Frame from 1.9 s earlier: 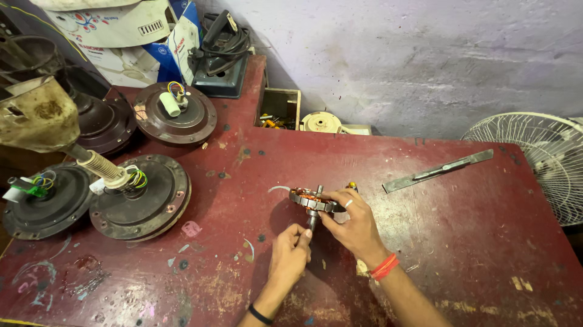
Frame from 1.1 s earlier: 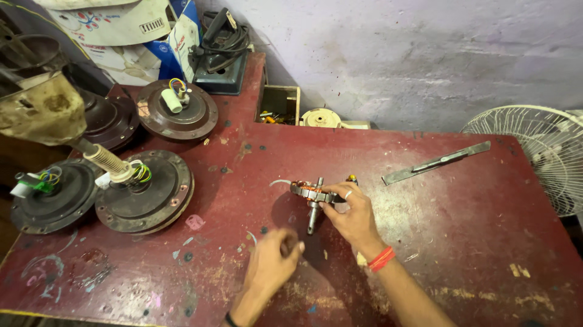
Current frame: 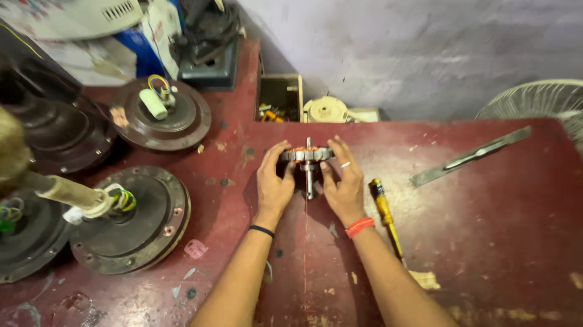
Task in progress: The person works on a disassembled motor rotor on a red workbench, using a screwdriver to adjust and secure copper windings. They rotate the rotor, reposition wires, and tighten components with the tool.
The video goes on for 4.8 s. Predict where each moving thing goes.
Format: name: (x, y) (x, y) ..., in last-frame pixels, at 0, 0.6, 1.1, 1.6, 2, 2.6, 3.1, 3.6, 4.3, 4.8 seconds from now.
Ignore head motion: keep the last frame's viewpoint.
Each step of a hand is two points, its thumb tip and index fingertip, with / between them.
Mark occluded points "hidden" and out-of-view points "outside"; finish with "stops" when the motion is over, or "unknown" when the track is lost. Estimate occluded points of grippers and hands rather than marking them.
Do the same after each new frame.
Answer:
motor rotor with copper windings and steel shaft: (308, 155) (301, 159) stops
thin copper wire strand: (306, 232) (306, 232) (301, 237) (311, 238) (319, 246) (303, 225) (304, 229) stops
left hand: (289, 165)/(287, 145) (294, 170)/(291, 148) (294, 168)/(290, 155) (296, 167)/(286, 155) (298, 166)/(285, 154) (295, 167)/(289, 152) (302, 174)/(295, 173) (303, 183)/(298, 180) (303, 189)/(300, 183) (291, 169)/(290, 154)
right hand: (325, 164)/(331, 141) (311, 172)/(318, 151) (300, 182)/(299, 175) (315, 203)/(312, 196) (317, 151)/(317, 147) (303, 155)/(302, 143) (306, 166)/(300, 148) (311, 170)/(307, 149) (313, 167)/(308, 152) (305, 183)/(301, 178)

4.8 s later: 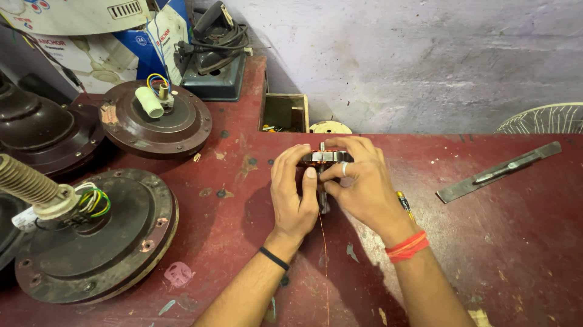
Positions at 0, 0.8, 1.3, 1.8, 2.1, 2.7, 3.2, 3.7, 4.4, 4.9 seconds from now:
thin copper wire strand: (325, 250) (329, 242) hidden hidden hidden (319, 233) (335, 237) (350, 259) (345, 258) (336, 259)
left hand: (311, 168)/(310, 151) (316, 170)/(312, 150) (316, 173)/(312, 150) (319, 174)/(315, 151) (317, 178)/(313, 151) (306, 178)/(312, 151) (322, 180)/(315, 152) (316, 180)/(312, 153) (334, 189)/(326, 185) (336, 192)/(329, 185)
right hand: (326, 187)/(323, 180) (343, 260)/(329, 255) (334, 189)/(327, 178) (339, 208)/(331, 219) (343, 250)/(337, 256) (325, 200)/(315, 184) (342, 224)/(332, 222) (345, 163)/(340, 154) (349, 163)/(337, 145) (345, 173)/(328, 141)

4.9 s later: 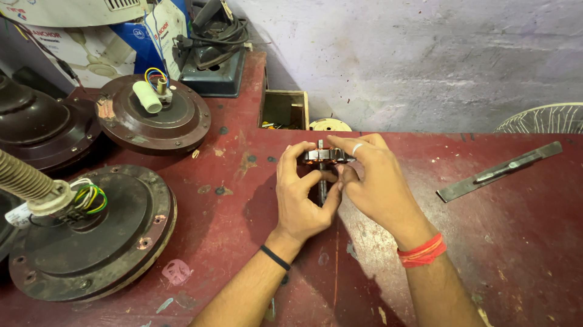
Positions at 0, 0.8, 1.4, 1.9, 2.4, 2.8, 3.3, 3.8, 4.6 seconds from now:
thin copper wire strand: (337, 254) (327, 245) (336, 240) (340, 243) (333, 242) (329, 239) (333, 240) (337, 236) (329, 242)
left hand: (338, 188)/(332, 181) (315, 165)/(313, 168) (321, 172)/(316, 175) (326, 184)/(318, 187) (324, 187)/(315, 194) (327, 174)/(313, 185) (326, 172)/(324, 168) (325, 179)/(318, 178) (328, 164)/(326, 145)
right hand: (348, 169)/(331, 136) (334, 171)/(331, 144) (335, 162)/(335, 138) (337, 166)/(334, 142) (336, 166)/(342, 147) (332, 166)/(341, 147) (333, 167)/(336, 142) (336, 167)/(339, 145) (339, 165)/(335, 146)

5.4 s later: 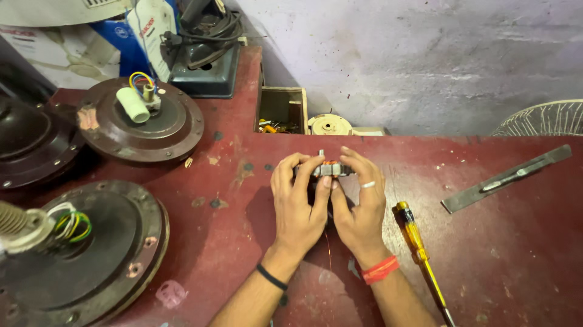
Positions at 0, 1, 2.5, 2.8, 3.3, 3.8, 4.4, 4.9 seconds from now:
yellow screwdriver with black cap: (424, 260) (424, 260) (362, 48) (342, 51) (352, 77) (467, 176) (449, 189) (441, 201)
left hand: (328, 179)/(321, 158) (328, 180)/(311, 158) (330, 175)/(302, 150) (331, 174)/(312, 153) (329, 176)/(318, 153) (327, 181)/(323, 160) stops
right hand: (334, 179)/(343, 157) (363, 210)/(366, 193) (335, 124)/(349, 104) (332, 140)/(338, 126) (332, 142)/(337, 129) (367, 175)/(379, 172) (351, 176)/(364, 175) (351, 180)/(365, 181)

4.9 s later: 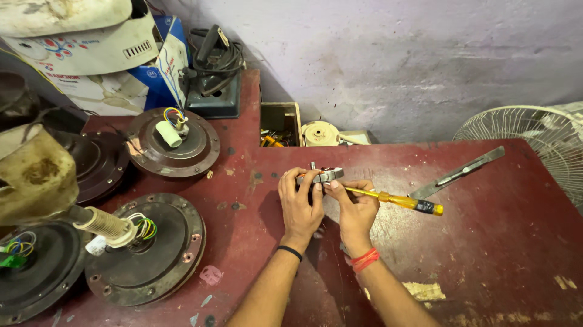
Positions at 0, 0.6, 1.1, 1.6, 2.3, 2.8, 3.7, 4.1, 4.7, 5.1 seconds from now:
yellow screwdriver with black cap: (384, 197) (393, 194) (364, 224) (369, 246) stops
thin copper wire strand: hidden hidden hidden hidden (354, 269) (348, 240) (338, 196) (338, 177) (323, 165) (315, 161)
left hand: (318, 185)/(316, 171) (314, 185)/(312, 167) (306, 187)/(310, 171) (310, 190)/(317, 174) (319, 188)/(315, 176) (315, 187)/(314, 175) (322, 186)/(314, 174) stops
right hand: (336, 183)/(346, 183) (375, 207)/(378, 205) (361, 231)/(372, 226) (330, 210)/(320, 201) (366, 287)/(364, 279) (353, 212)/(343, 201) (339, 194)/(335, 188) (340, 169)/(338, 164) (324, 160)/(323, 155) (314, 154)/(318, 151)

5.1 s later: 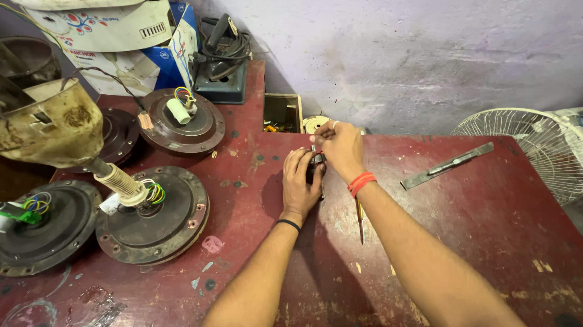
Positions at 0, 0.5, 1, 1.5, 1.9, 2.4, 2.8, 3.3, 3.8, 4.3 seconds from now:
yellow screwdriver with black cap: (359, 209) (359, 209) (359, 209) (359, 209) (359, 209) (359, 209) (359, 209) (359, 209) (354, 195) (364, 107)
thin copper wire strand: (314, 142) (327, 153) (321, 169) (321, 177) (323, 185) (326, 201) (322, 221) (315, 259) (338, 262) (338, 262)
left hand: (321, 166)/(311, 152) (315, 170)/(308, 147) (311, 173)/(311, 146) (309, 174)/(314, 147) (308, 175)/(315, 146) (314, 171)/(316, 149) (323, 166)/(316, 152) stops
right hand: (314, 136)/(318, 133) (334, 157)/(330, 151) (323, 167)/(324, 167) (323, 173)/(325, 175) (324, 180)/(327, 182) (329, 192)/(329, 191) (326, 207)/(324, 207) (318, 263)/(322, 262) (359, 217)/(360, 220) (338, 140)/(349, 125)

